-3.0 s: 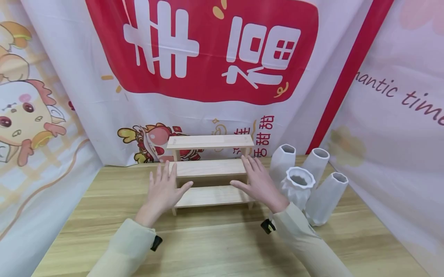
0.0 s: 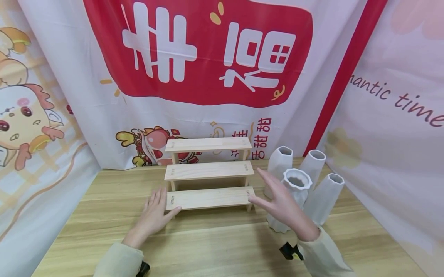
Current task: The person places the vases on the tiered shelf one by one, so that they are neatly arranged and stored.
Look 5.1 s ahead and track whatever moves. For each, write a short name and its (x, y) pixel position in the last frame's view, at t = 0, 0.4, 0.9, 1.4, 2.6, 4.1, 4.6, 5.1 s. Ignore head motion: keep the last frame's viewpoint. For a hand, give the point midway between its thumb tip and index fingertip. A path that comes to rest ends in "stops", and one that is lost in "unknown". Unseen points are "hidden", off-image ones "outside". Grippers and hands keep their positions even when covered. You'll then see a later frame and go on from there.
right hand: (248, 181) (259, 185) (275, 181) (286, 176) (295, 176) (290, 180) (290, 179) (286, 180)

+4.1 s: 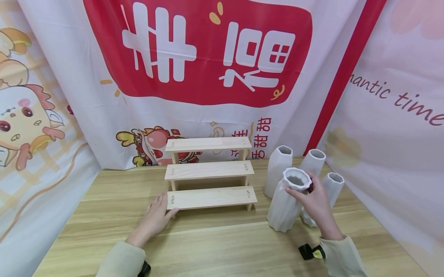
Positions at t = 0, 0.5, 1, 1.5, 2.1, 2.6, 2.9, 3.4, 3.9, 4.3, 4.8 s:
white ribbed vase with wide scalloped rim: (287, 201) (287, 200) (284, 201) (281, 201) (275, 198) (267, 195) (261, 194) (252, 190) (240, 187) (230, 184) (219, 180)
right hand: (289, 180) (290, 178) (286, 179) (281, 178) (273, 175) (264, 173) (258, 171) (247, 168) (236, 164) (227, 160) (215, 157)

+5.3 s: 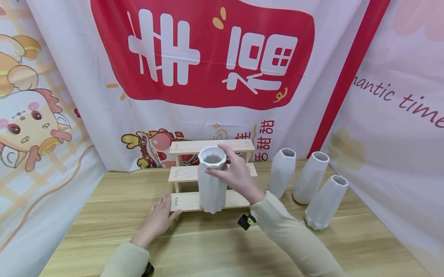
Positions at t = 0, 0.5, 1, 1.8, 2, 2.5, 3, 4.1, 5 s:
white ribbed vase with wide scalloped rim: (212, 181) (204, 179) (198, 179) stops
right hand: (208, 158) (200, 156) (193, 156) (191, 156) (191, 156) (197, 152) (213, 152) (250, 155) (281, 154)

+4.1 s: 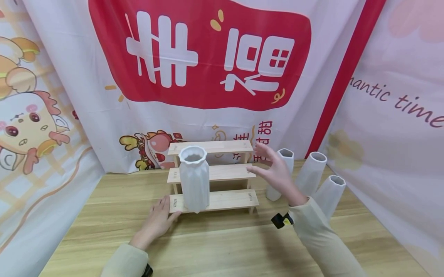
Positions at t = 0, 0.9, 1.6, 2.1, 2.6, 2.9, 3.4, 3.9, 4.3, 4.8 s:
right hand: (248, 155) (279, 154) (305, 155) (323, 161) (330, 171) (329, 175) (327, 178) (328, 179) (328, 178) (323, 171)

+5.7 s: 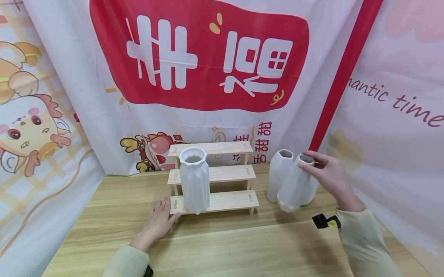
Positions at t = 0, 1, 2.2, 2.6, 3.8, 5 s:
white tapered vase with narrow mouth: (296, 184) (258, 177) (237, 179) stops
right hand: (297, 159) (255, 153) (232, 155) (229, 155) (229, 154) (266, 139)

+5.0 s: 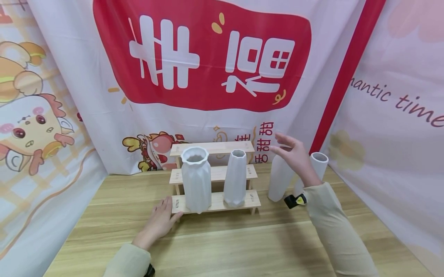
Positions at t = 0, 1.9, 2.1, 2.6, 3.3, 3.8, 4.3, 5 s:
white faceted vase with angular mouth: (280, 176) (281, 175) (281, 175) (281, 175) (281, 175) (281, 173) (284, 167) (282, 150)
right hand: (268, 139) (283, 153) (282, 154) (282, 155) (281, 155) (280, 153) (283, 145) (278, 127)

